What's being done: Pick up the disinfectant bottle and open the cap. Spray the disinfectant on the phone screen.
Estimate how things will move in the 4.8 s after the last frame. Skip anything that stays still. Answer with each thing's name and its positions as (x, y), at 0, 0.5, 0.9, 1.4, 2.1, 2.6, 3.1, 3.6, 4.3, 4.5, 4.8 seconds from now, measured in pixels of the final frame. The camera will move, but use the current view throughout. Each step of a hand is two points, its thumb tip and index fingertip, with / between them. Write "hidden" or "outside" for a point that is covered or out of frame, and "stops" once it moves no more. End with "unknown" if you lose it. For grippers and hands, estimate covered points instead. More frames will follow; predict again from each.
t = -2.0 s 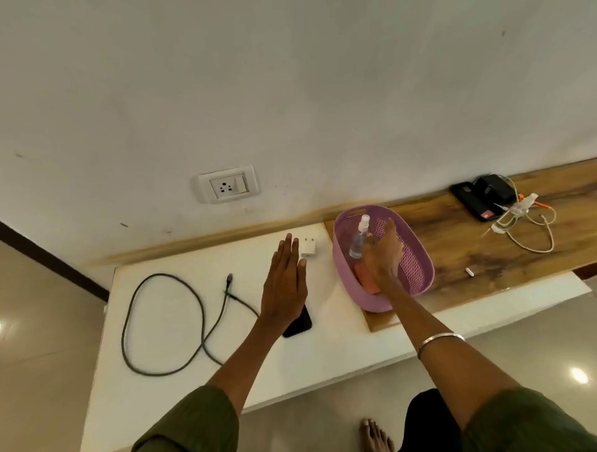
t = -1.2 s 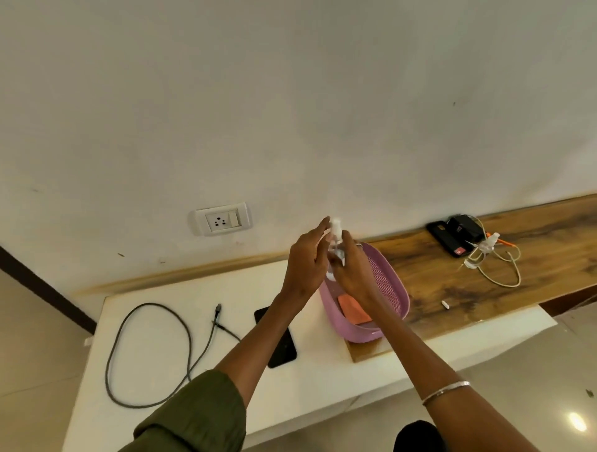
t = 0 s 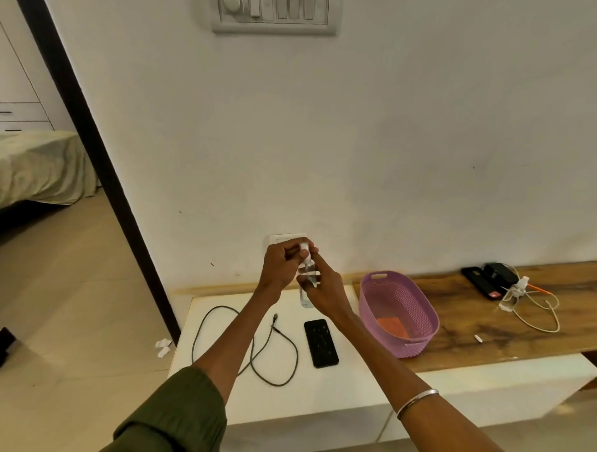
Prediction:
clear spray bottle: (309, 272) (315, 280) (327, 294) (337, 310) (351, 318) (343, 337) (341, 338) (354, 344) (352, 331) (341, 326) (325, 323)
small clear bottle cap: (304, 247) (305, 238) (297, 268) (293, 320) hidden hidden hidden hidden (294, 320) (299, 312) (307, 301)
left hand: (304, 251)/(310, 246) (312, 243)/(306, 236) (303, 275)/(300, 270) (296, 324)/(292, 318) (325, 369)/(308, 320) (324, 364)/(312, 312) (322, 366)/(311, 312) (321, 367)/(309, 312) (291, 325)/(295, 317) (301, 315)/(301, 310) (309, 304)/(308, 296)
right hand: (299, 277)/(307, 253) (300, 285)/(312, 269) (315, 299)/(327, 282) (327, 314)/(336, 298) (343, 321)/(348, 300) (334, 342)/(337, 317) (335, 342)/(337, 321) (348, 349)/(348, 328) (342, 333)/(349, 321) (330, 327)/(338, 316) (314, 326)/(322, 313)

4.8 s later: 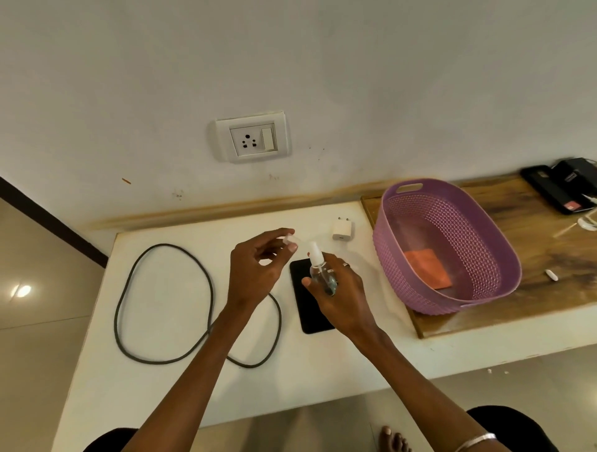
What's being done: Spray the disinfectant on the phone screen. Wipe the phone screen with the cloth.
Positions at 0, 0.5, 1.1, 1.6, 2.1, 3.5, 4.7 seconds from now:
clear spray bottle: (322, 273) (311, 277) (302, 290) (295, 286) (292, 284) (421, 215) (418, 219)
small clear bottle cap: (290, 240) (296, 246) (293, 247) (286, 249) (282, 249) (439, 188) (435, 192)
orange cloth: (428, 268) (428, 268) (428, 268) (428, 268) (428, 268) (428, 268) (435, 253)
left hand: (293, 246)/(290, 231) (300, 249)/(300, 235) (291, 243)/(305, 244) (287, 245)/(293, 237) (284, 241)/(289, 236) (313, 325)/(293, 251) (316, 338)/(293, 247)
right hand: (304, 278)/(317, 256) (290, 284)/(300, 255) (289, 273)/(290, 266) (280, 274)/(282, 267) (276, 272)/(280, 264) (412, 210)/(421, 199) (441, 239)/(445, 245)

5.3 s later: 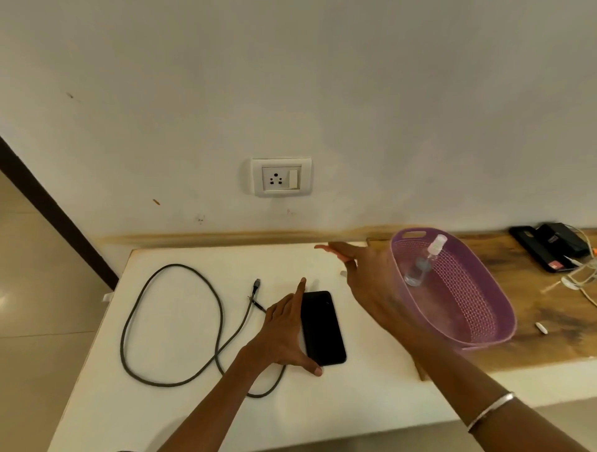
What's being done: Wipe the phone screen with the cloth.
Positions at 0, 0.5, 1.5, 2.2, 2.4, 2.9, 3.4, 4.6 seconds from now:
orange cloth: (333, 251) (323, 291) (330, 311) (332, 357) (325, 357) (315, 315) (313, 301) (322, 304)
left hand: (326, 373)/(303, 280) (325, 368)/(300, 281) (324, 368)/(302, 287) (322, 375)/(304, 284) (319, 373)/(303, 283) (321, 375)/(304, 284) (321, 370)/(306, 292) (325, 367)/(305, 289)
right hand: (347, 258)/(331, 241) (320, 314)/(322, 298) (328, 340)/(325, 304) (343, 385)/(319, 353) (350, 378)/(313, 357) (308, 347)/(303, 313) (305, 328)/(307, 295) (314, 324)/(323, 289)

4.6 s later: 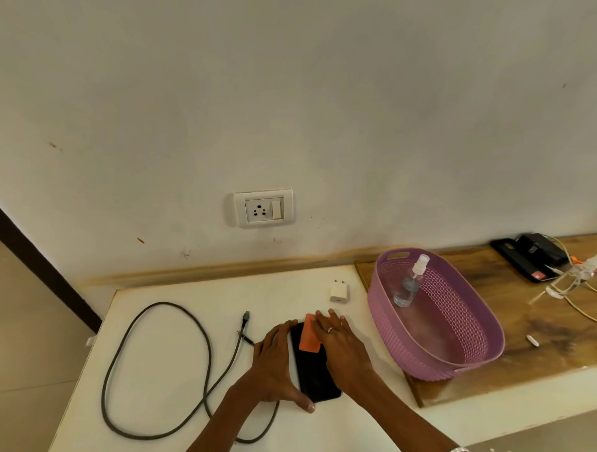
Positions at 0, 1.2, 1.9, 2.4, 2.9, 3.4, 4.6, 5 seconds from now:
orange cloth: (312, 334) (314, 351) (323, 354) (326, 358) (322, 376) (341, 369) (307, 351) (306, 346)
right hand: (306, 356)/(313, 317) (313, 382)/(302, 344) (322, 383)/(312, 343) (340, 381)/(317, 346) (333, 401)/(309, 370) (359, 394)/(331, 361) (318, 363)/(297, 342) (318, 357)/(300, 336)

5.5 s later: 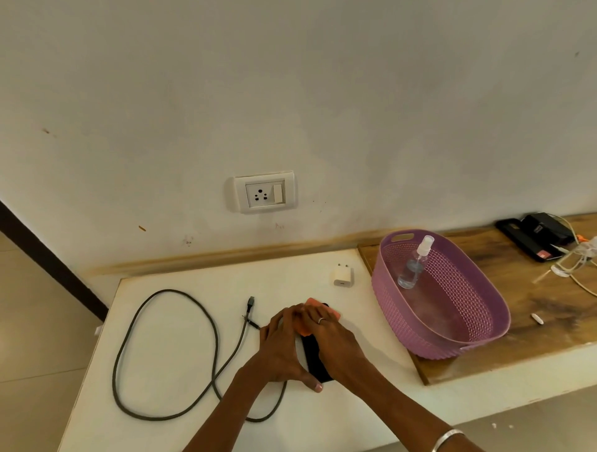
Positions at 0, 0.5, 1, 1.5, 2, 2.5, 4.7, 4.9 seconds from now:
orange cloth: (315, 314) (327, 314) (349, 374) (330, 379) (318, 323) (315, 316) (322, 309) (323, 290)
right hand: (302, 331)/(305, 314) (317, 344)/(328, 330) (366, 392)/(335, 373) (340, 390)/(310, 377) (318, 345)/(308, 312) (313, 335)/(306, 310) (317, 319)/(317, 297) (341, 309)/(322, 278)

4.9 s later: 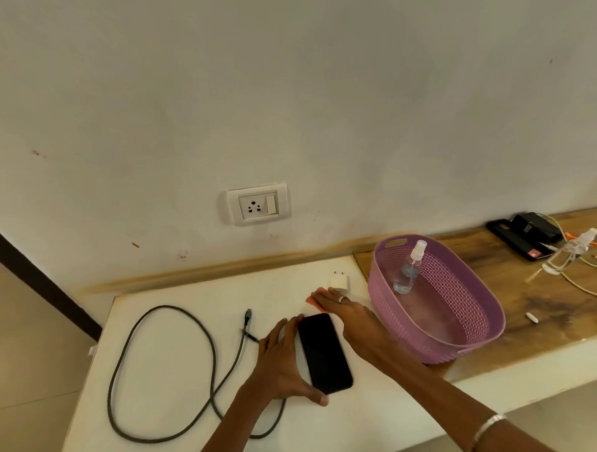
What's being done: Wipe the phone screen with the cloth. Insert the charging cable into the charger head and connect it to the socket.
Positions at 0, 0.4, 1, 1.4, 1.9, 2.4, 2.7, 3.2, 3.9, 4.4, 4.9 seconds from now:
orange cloth: (319, 300) (408, 261) (410, 303) (413, 310) (426, 316) stops
black charging cable: (196, 374) (196, 374) (196, 374) (200, 368) (196, 374) (197, 374) (198, 376) (187, 416) (166, 438) (172, 433) (174, 413)
white charger head: (338, 281) (338, 281) (338, 281) (338, 281) (338, 281) (329, 286) (317, 287) (297, 283) (298, 278) (295, 277) (277, 273)
left hand: (329, 397)/(298, 313) (326, 406)/(291, 305) (308, 338)/(278, 298) (243, 324)/(249, 309) (241, 329)/(238, 333) (234, 314)/(237, 314) (228, 304)/(235, 296) (259, 283)/(262, 276) (272, 274)/(273, 271) (268, 276)/(266, 272) (250, 278)/(253, 274)
right hand: (338, 318)/(318, 287) (440, 285)/(412, 254) (413, 308)/(409, 306) (419, 325)/(410, 309) (363, 262)/(345, 254) (334, 288)/(325, 278) (317, 293)/(313, 281) (291, 309)/(284, 277) (284, 299)/(284, 259) (280, 294)/(282, 262) (278, 285)/(268, 265)

